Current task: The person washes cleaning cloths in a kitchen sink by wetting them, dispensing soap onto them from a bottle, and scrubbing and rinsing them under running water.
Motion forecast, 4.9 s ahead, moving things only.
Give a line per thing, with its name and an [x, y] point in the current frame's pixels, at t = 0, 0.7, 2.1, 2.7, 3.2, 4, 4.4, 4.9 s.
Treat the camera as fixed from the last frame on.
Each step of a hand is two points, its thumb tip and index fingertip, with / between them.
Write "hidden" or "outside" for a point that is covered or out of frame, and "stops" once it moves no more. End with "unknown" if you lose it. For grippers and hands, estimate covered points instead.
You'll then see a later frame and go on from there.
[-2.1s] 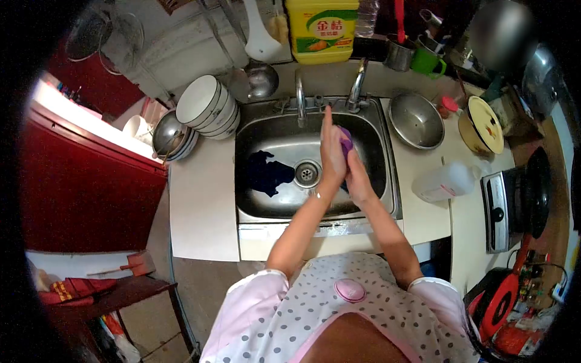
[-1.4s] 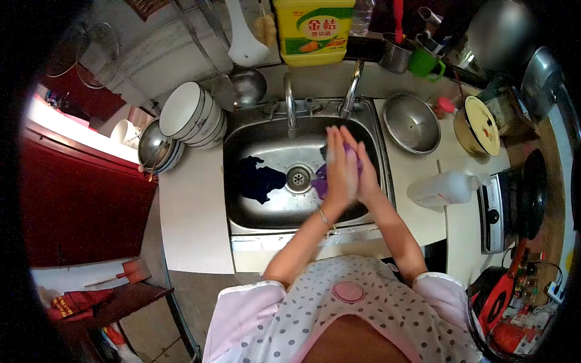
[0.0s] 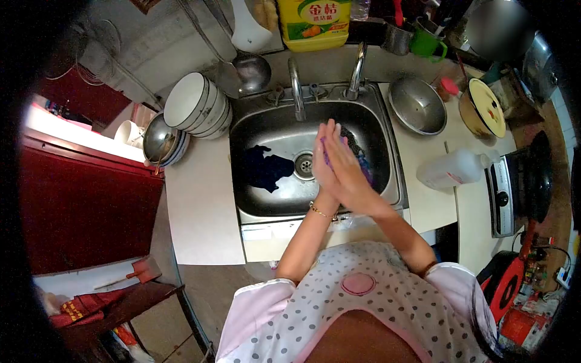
purple cloth: [340, 150] [332, 158] [370, 178] [439, 164] [471, 167] [471, 163] [470, 169] [438, 165]
left hand: [315, 140]/[327, 121] [321, 141]/[328, 131] [325, 157]/[325, 154] [432, 146]/[433, 138] [471, 147]/[477, 148] [468, 142]/[477, 144] [465, 146]/[476, 147] [433, 143]/[450, 136]
right hand: [327, 170]/[331, 135] [340, 182]/[345, 149] [412, 152]/[406, 147] [470, 175]/[463, 141] [493, 144]/[486, 156] [486, 149]/[483, 153] [490, 143]/[489, 149] [436, 147]/[459, 110]

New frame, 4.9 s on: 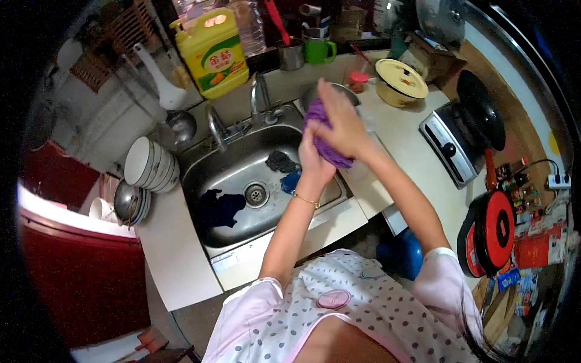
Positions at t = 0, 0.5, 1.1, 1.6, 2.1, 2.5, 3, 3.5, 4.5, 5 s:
purple cloth: [324, 136] [341, 134] [241, 154] [241, 158] [256, 164] [252, 158] [267, 166] [243, 159] [241, 151] [246, 149]
left hand: [310, 121]/[329, 109] [330, 120]/[342, 109] [227, 151]/[237, 134] [220, 174]/[219, 171] [235, 152]/[238, 154] [226, 155]/[229, 162] [266, 153]/[259, 152] [210, 138]/[202, 138] [247, 147]/[254, 151] [254, 142]/[253, 144]
right hand: [313, 123]/[323, 85] [337, 102]/[350, 83] [228, 134]/[234, 97] [267, 135]/[264, 130] [262, 156]/[252, 154] [269, 116]/[268, 127] [236, 123]/[242, 129] [279, 145]/[279, 138] [245, 140]/[239, 145] [248, 137]/[235, 140]

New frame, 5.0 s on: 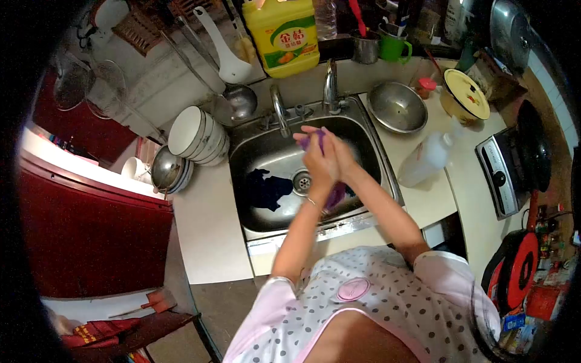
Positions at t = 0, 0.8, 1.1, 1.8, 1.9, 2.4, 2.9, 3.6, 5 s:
purple cloth: [316, 142] [316, 141] [320, 138] [299, 118] [291, 125] [303, 135] [311, 134] [321, 140] [345, 161]
left hand: [327, 136]/[323, 137] [323, 117]/[314, 104] [348, 137]/[330, 106] [331, 137]/[306, 118] [311, 133]/[289, 121] [274, 118]/[284, 111] [296, 119]/[294, 108] [297, 137]/[303, 115] [273, 199]/[258, 194]
right hand: [321, 129]/[305, 130] [326, 120]/[319, 105] [328, 105]/[314, 91] [316, 115]/[300, 107] [311, 129]/[296, 122] [317, 156]/[311, 149] [315, 141]/[307, 131] [312, 167]/[314, 134] [284, 190]/[280, 187]

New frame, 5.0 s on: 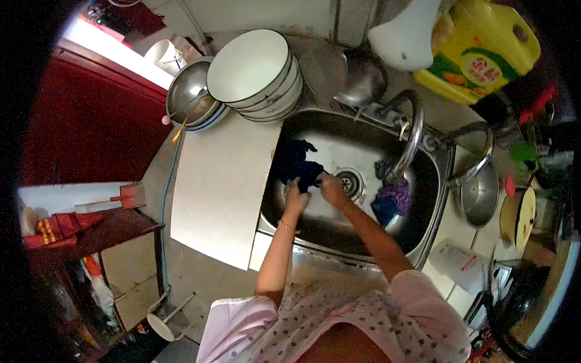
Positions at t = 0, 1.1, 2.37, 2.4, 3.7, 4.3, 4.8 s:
dark navy cloth: [298, 166] [496, 321] [506, 286] [505, 285] [482, 344] [428, 299] [367, 276]
left hand: [308, 193]/[294, 177] [505, 268]/[509, 276] [514, 248]/[513, 256] [513, 247]/[511, 255] [498, 281]/[502, 292] [399, 267]/[422, 233] [345, 241]/[376, 230]
right hand: [322, 184]/[320, 179] [512, 274]/[505, 270] [528, 263]/[523, 253] [528, 263]/[522, 254] [533, 289]/[529, 282] [367, 283]/[404, 251] [364, 267]/[373, 239]

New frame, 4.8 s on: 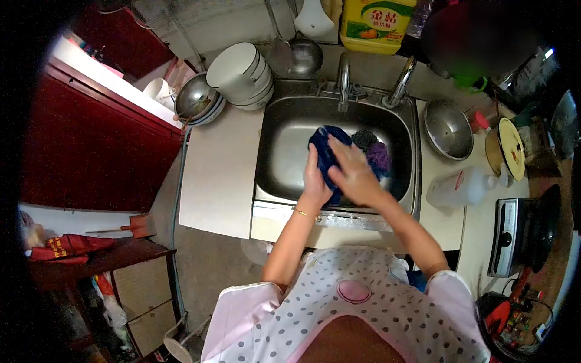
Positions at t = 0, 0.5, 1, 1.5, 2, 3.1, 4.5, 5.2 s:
dark navy cloth: [329, 156] [335, 144] [347, 135] [332, 142] [325, 133] [484, 172] [488, 180] [484, 193]
left hand: [310, 145]/[335, 138] [329, 122]/[336, 128] [340, 115]/[345, 117] [320, 125]/[319, 119] [315, 130]/[327, 134] [488, 138]/[495, 152] [498, 152]/[502, 162] [468, 150]/[480, 150]
right hand: [333, 167]/[333, 143] [355, 93]/[360, 89] [357, 95]/[365, 97] [344, 129]/[330, 132] [317, 143]/[324, 135] [501, 156]/[497, 163] [503, 161]/[501, 161] [463, 157]/[479, 142]

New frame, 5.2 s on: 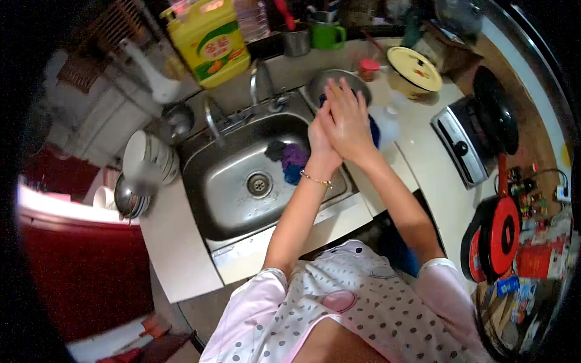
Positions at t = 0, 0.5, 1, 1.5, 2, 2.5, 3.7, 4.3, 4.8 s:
dark navy cloth: [370, 129] [233, 154] [234, 166] [239, 169] [232, 162] [232, 166] [245, 155] [217, 182] [255, 198]
left hand: [324, 105]/[339, 96] [232, 155]/[246, 138] [219, 151]/[225, 142] [191, 184]/[194, 184] [230, 168]/[236, 161] [219, 164]/[222, 161] [206, 141]/[210, 140] [152, 203]/[149, 198] [228, 188]/[219, 161]
right hand: [324, 114]/[333, 89] [238, 162]/[242, 129] [246, 181]/[244, 157] [292, 144]/[283, 138] [230, 160]/[227, 150] [227, 176]/[226, 167] [275, 130]/[267, 115] [277, 106]/[272, 106] [234, 188]/[228, 183]

